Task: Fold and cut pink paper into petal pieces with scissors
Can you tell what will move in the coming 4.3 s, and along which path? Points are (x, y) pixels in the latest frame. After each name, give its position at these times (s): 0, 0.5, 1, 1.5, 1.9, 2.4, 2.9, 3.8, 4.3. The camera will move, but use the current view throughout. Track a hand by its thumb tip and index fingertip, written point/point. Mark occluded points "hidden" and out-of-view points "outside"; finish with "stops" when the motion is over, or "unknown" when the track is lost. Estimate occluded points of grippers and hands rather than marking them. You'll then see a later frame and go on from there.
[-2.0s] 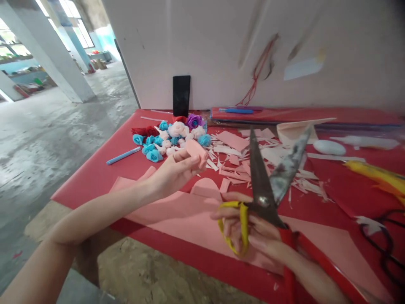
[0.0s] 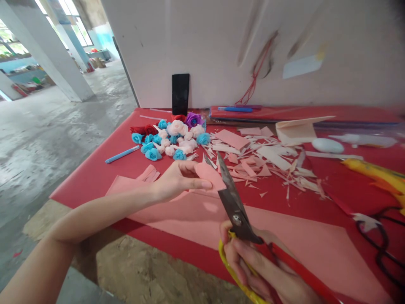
scissors with yellow and red handles: (238, 220) (256, 208) (242, 208) (230, 208) (241, 204) stops
folded pink paper petal stack: (211, 177) (209, 176) (208, 181) (217, 209) (226, 214) (226, 213) (233, 223) (229, 222) (230, 222)
left hand: (215, 187)/(210, 183) (215, 184)/(210, 184) (214, 186)/(214, 184) (222, 206)/(230, 206) (230, 222)/(233, 215) (233, 221)/(234, 218) (225, 213)/(229, 220) (225, 222)/(223, 227) (223, 221)/(222, 227)
right hand: (226, 231)/(215, 237) (237, 216)/(230, 235) unknown

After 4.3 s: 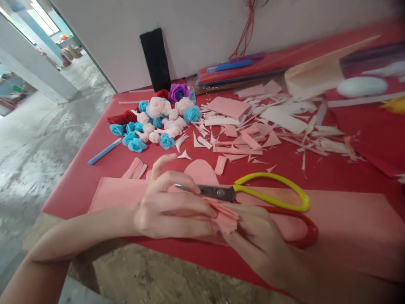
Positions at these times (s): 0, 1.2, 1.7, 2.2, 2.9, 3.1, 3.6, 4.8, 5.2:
folded pink paper petal stack: (225, 218) (228, 219) (226, 227) (226, 224) (225, 228) (225, 224) (221, 219) (209, 251) (211, 252)
left hand: (214, 221)/(214, 228) (213, 213)/(224, 216) (216, 226)/(223, 227) (217, 225)/(213, 220) (216, 219)/(212, 219) (216, 216)/(209, 217) (220, 224)/(216, 221) (215, 248)/(204, 248) (218, 249)/(200, 246)
right hand: (216, 214)/(210, 229) (219, 213)/(225, 237) (220, 225)/(212, 238) (220, 223)/(203, 234) (222, 225)/(206, 229) (221, 222)/(207, 229) (224, 226)/(211, 237) (217, 249)/(227, 268) (213, 263)/(232, 265)

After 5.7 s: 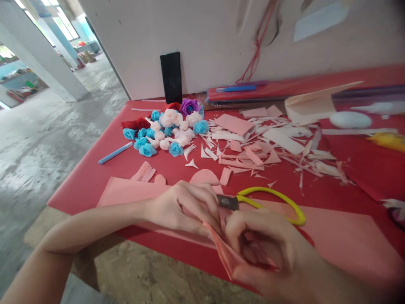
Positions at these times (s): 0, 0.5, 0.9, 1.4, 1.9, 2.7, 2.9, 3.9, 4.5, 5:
folded pink paper petal stack: (225, 252) (226, 216) (226, 222) (233, 209) (229, 222) (236, 236) (234, 236) (234, 234) (233, 233) (235, 230)
left hand: (224, 241)/(214, 244) (223, 223)/(214, 219) (223, 224)/(234, 226) (224, 220)/(219, 204) (221, 216)/(231, 221) (227, 232)/(222, 240) (221, 232)/(219, 243) (218, 234)/(218, 246) (225, 227)/(223, 238) (222, 231)/(229, 236)
right hand: (224, 260)/(236, 257) (233, 205)/(228, 217) (236, 213)/(219, 213) (235, 206)/(228, 209) (226, 215)/(220, 220) (241, 227)/(244, 246) (237, 225)/(238, 244) (236, 232)/(241, 247) (238, 232)/(253, 252) (235, 229)/(246, 249)

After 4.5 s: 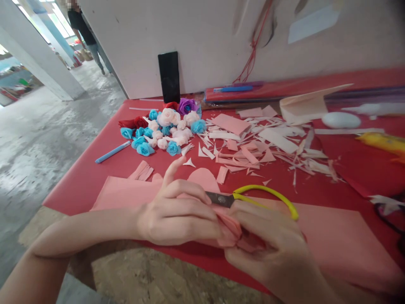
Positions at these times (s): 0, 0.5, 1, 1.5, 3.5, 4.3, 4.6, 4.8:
scissors with yellow and red handles: (232, 200) (232, 200) (232, 200) (232, 200) (232, 200) (244, 194) (245, 191) (246, 182)
folded pink paper petal stack: (229, 229) (231, 226) (225, 228) (219, 206) (225, 250) stops
left hand: (221, 223)/(219, 234) (218, 226)/(224, 232) (224, 231)/(229, 218) (210, 206)/(211, 207) (225, 251)/(220, 244) stops
right hand: (233, 229)/(248, 247) (231, 225)/(241, 244) (231, 217)/(230, 234) (241, 208)/(241, 222) (269, 211)/(258, 199) (272, 199)/(253, 187) (274, 206)/(250, 192) (273, 194)/(253, 182)

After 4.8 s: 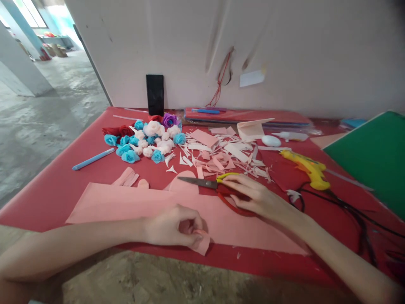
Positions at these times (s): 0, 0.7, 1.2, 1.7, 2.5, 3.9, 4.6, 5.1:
scissors with yellow and red handles: (216, 185) (225, 166) stops
folded pink paper petal stack: (201, 242) (199, 228) (198, 217) (207, 218) (208, 216) (167, 182) (167, 190) (167, 192)
narrow pink paper strip: hidden hidden hidden hidden hidden (165, 219) (163, 226) (163, 209)
large rounded pink paper petal: (184, 183) (184, 183) (186, 177) (193, 181) (194, 187) hidden hidden hidden
left hand: (200, 242)/(198, 237) (199, 222)/(196, 223) (171, 176)/(176, 178) (170, 188)/(165, 191) (171, 183)/(169, 186) (156, 218)/(168, 221) (158, 215)/(168, 223) (161, 209)/(166, 209)
right hand: (234, 193)/(221, 184) (205, 220)/(202, 222) (200, 210)/(193, 208) (208, 210)/(203, 211) (209, 206)/(207, 212) (170, 179)/(170, 183) (169, 187)/(169, 191) (172, 179)/(170, 179)

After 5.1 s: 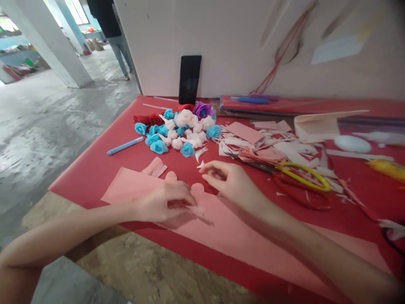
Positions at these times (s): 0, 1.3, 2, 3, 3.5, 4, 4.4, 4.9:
long pink paper sheet: (225, 230) (225, 230) (225, 230) (216, 226) stops
narrow pink paper strip: (196, 210) (186, 181) (154, 165) (143, 174) (145, 171) stops
left hand: (191, 209)/(197, 210) (186, 192)/(187, 174) (138, 183)/(143, 173) (119, 194)/(130, 196) (129, 184)/(131, 188) (125, 191)/(131, 196) (130, 186)/(133, 189) (141, 176)/(145, 178)
right hand: (205, 177)/(201, 176) (192, 178)/(189, 181) (163, 156)/(162, 157) (152, 162)/(150, 163) (165, 167)/(165, 167) (174, 174)/(170, 180) (174, 176)/(170, 181) (173, 177)/(169, 181)

